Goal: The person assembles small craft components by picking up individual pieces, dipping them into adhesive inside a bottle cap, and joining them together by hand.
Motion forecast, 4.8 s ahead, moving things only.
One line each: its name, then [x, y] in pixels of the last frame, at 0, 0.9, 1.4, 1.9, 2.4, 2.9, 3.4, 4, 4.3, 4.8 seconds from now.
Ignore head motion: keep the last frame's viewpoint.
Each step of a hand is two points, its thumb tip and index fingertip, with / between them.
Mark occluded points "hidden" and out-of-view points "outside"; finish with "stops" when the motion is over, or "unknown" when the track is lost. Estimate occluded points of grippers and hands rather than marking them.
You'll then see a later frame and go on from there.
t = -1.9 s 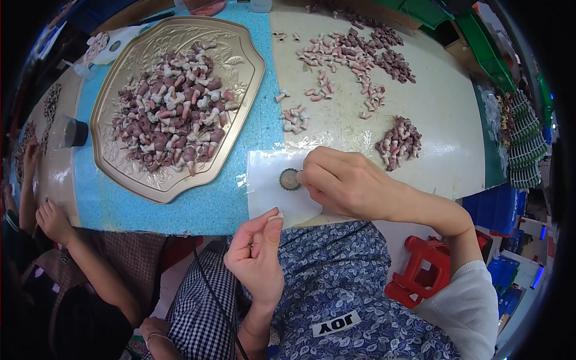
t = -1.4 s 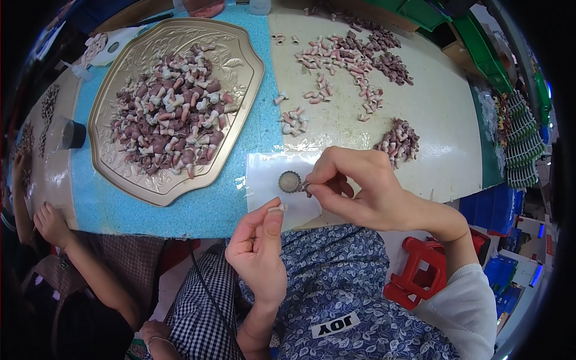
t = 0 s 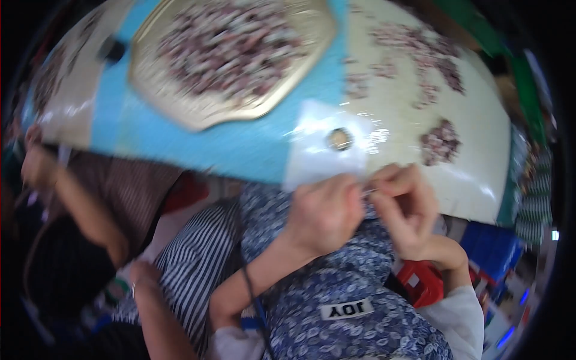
small purple figurine piece: [372, 191] [447, 111] stops
small purple figurine piece: hidden hidden hidden [357, 142] [360, 146] [363, 150] [355, 171] [358, 183] [392, 164] hidden
white and pink figurine limb: hidden hidden [269, 167] [293, 173] [319, 178] [333, 167] [338, 176] [341, 187] hidden hidden
left hand: [357, 189]/[350, 197] [277, 183]/[278, 162] [261, 169]/[276, 148] [286, 172]/[295, 157] [316, 183]/[312, 176] [330, 172]/[326, 162] [336, 178]/[333, 167] [341, 180]/[334, 195] [331, 185]/[330, 192] [271, 175]/[290, 154]
right hand: [374, 197]/[384, 194] [456, 91]/[456, 84] [454, 83]/[454, 77] [364, 152]/[366, 138] [362, 157]/[369, 148] [373, 157]/[380, 152] [365, 178]/[373, 172] [365, 189]/[374, 187] [408, 169]/[416, 166] [451, 90]/[455, 90]

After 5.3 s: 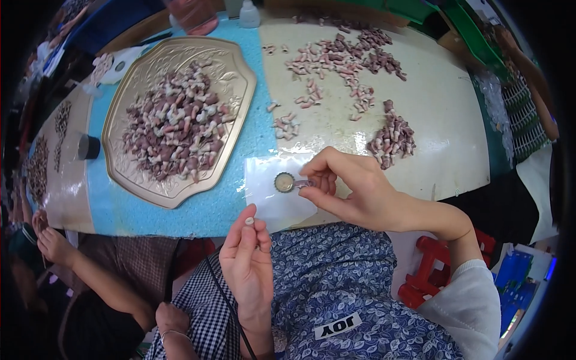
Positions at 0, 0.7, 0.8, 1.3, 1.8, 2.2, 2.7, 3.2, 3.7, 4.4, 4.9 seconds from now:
small purple figurine piece: [302, 184] [301, 191] [300, 192] [299, 198] [295, 211] [302, 226] [325, 213] hidden hidden hidden hidden
white and pink figurine limb: [249, 221] [264, 222] [267, 220] [282, 210] [288, 217] [297, 230] [307, 220] hidden hidden hidden hidden
small purple figurine piece: hidden hidden hidden hidden hidden hidden hidden hidden [377, 68] [296, 183] [298, 190]
white and pink figurine limb: hidden hidden hidden hidden hidden hidden hidden hidden [229, 235] [259, 223] [269, 219]
left hand: [243, 228]/[247, 207] [266, 226]/[261, 216] [269, 225]/[264, 216] [285, 214]/[276, 204] [292, 219]/[278, 208] [292, 228]/[295, 233] [308, 225]/[312, 230] [230, 237]/[239, 219] [212, 230]/[224, 210] [252, 229]/[249, 216] [268, 225]/[260, 215]
right hand: [312, 190]/[315, 180] [306, 190]/[302, 183] [306, 190]/[302, 183] [308, 199]/[310, 189] [305, 212]/[311, 206] [311, 229]/[324, 226] [345, 206]/[353, 206] [373, 73]/[371, 66] [381, 74]/[375, 63] [307, 188]/[309, 181] [306, 193]/[300, 184]

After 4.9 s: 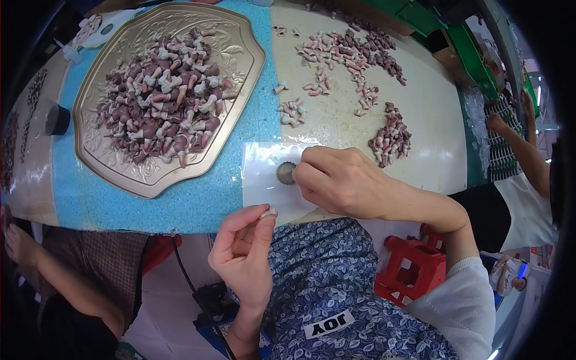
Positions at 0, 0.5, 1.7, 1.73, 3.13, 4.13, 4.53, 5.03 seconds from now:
small purple figurine piece: [308, 181] [314, 189] [412, 128] [412, 128] hidden hidden hidden hidden
white and pink figurine limb: [269, 212] [288, 200] [408, 129] [408, 129] hidden hidden hidden hidden
purple figurine body with leg: hidden hidden hidden hidden [284, 162] [305, 177] [300, 193] [309, 202]
white and pink figurine limb: hidden hidden hidden hidden [256, 209] [285, 187] [291, 197] [292, 201]
left hand: [268, 219]/[259, 207] [281, 209]/[275, 197] [343, 218]/[348, 201] [342, 221]/[347, 205] [252, 214]/[243, 201] [279, 199]/[270, 185] [287, 206]/[278, 193] [287, 206]/[283, 204]
right hand: [310, 185]/[306, 174] [322, 189]/[332, 183] [415, 131]/[414, 126] [417, 126]/[415, 119] [297, 180]/[305, 170] [315, 200]/[327, 183] [313, 214]/[328, 200] [318, 218]/[328, 195]

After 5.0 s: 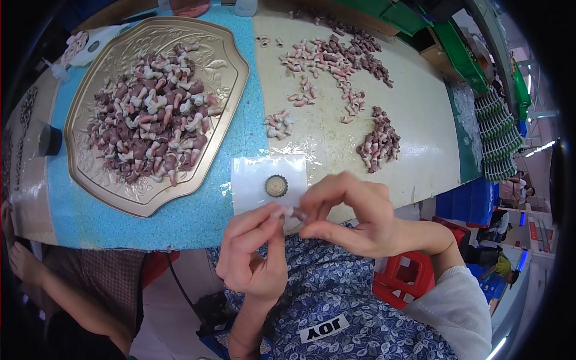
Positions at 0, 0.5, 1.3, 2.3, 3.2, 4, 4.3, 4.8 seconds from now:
purple figurine body with leg: [297, 214] [309, 235] hidden hidden hidden hidden hidden hidden
white and pink figurine limb: [281, 213] [301, 228] hidden hidden hidden hidden hidden hidden
purple figurine body with leg: hidden hidden hidden [307, 166] [272, 173] [287, 205] [283, 204] [308, 240]
white and pink figurine limb: hidden hidden hidden [243, 163] [256, 208] [278, 213] [271, 209] [298, 236]
left hand: [277, 218]/[271, 217] [293, 234]/[293, 224] [121, 112]/[120, 89] [247, 171]/[235, 147] [254, 216]/[243, 205] [276, 219]/[265, 207] [271, 214]/[260, 206] [291, 246]/[289, 231]
right hand: [307, 230]/[315, 206] [320, 235]/[332, 230] [368, 150]/[364, 142] [321, 175]/[323, 161] [283, 192]/[285, 184] [303, 229]/[321, 215] [292, 226]/[303, 208] [319, 238]/[328, 236]

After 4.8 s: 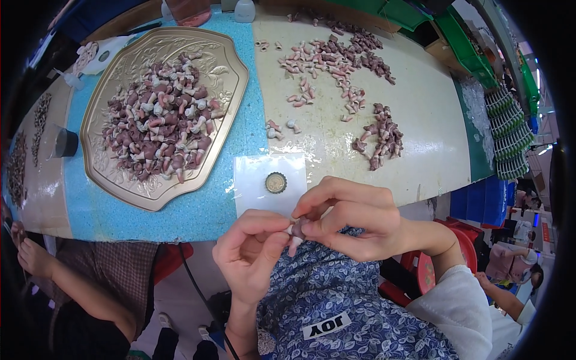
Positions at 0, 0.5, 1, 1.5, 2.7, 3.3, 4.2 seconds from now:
purple figurine body with leg: [298, 232] [297, 235] [285, 187] hidden hidden hidden hidden
white and pink figurine limb: [291, 229] [289, 234] [283, 200] hidden hidden hidden hidden
purple figurine body with leg: hidden hidden hidden hidden [351, 132] [299, 159] hidden
white and pink figurine limb: hidden hidden hidden hidden [291, 129] [249, 214] hidden
left hand: [284, 238]/[282, 223] [281, 236]/[279, 231] [274, 200]/[269, 194] [240, 191]/[240, 189] [279, 128]/[286, 116] [243, 220]/[237, 202] [235, 219]/[229, 208]
right hand: [310, 231]/[318, 229] [306, 234]/[311, 233] [297, 180]/[297, 178] [291, 163]/[283, 154] [351, 142]/[347, 129] [306, 171]/[309, 163] [277, 182]/[284, 171]

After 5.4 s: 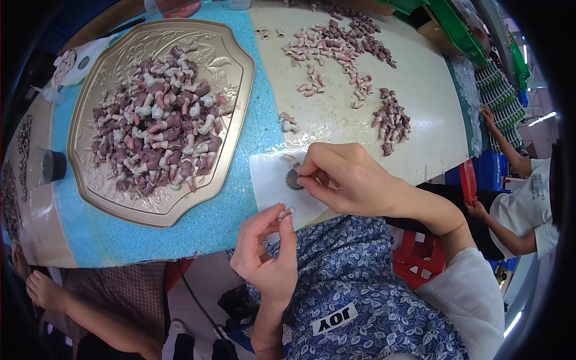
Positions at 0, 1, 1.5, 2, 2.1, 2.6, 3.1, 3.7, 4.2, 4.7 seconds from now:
purple figurine body with leg: [296, 166] [314, 189] [311, 208] [313, 220] [311, 225] [328, 236] [333, 236] [339, 233] [272, 213] hidden
white and pink figurine limb: [286, 212] [297, 199] [304, 215] [297, 223] [301, 231] [316, 233] [323, 238] [329, 240] [269, 228] hidden
left hand: [283, 219]/[273, 207] [292, 209]/[280, 197] [299, 219]/[289, 209] [292, 220]/[281, 223] [297, 232]/[286, 235] [311, 235]/[310, 229] [315, 240]/[315, 234] [323, 246]/[322, 238] [259, 228]/[253, 220] [138, 151]/[129, 133]
right hand: [311, 183]/[317, 173] [330, 209]/[342, 198] [332, 226]/[338, 213] [325, 236]/[326, 210] [325, 237]/[327, 220] [341, 236]/[352, 231] [341, 240]/[347, 229] [343, 246]/[347, 238] [331, 213]/[341, 206] [371, 96]/[369, 90]

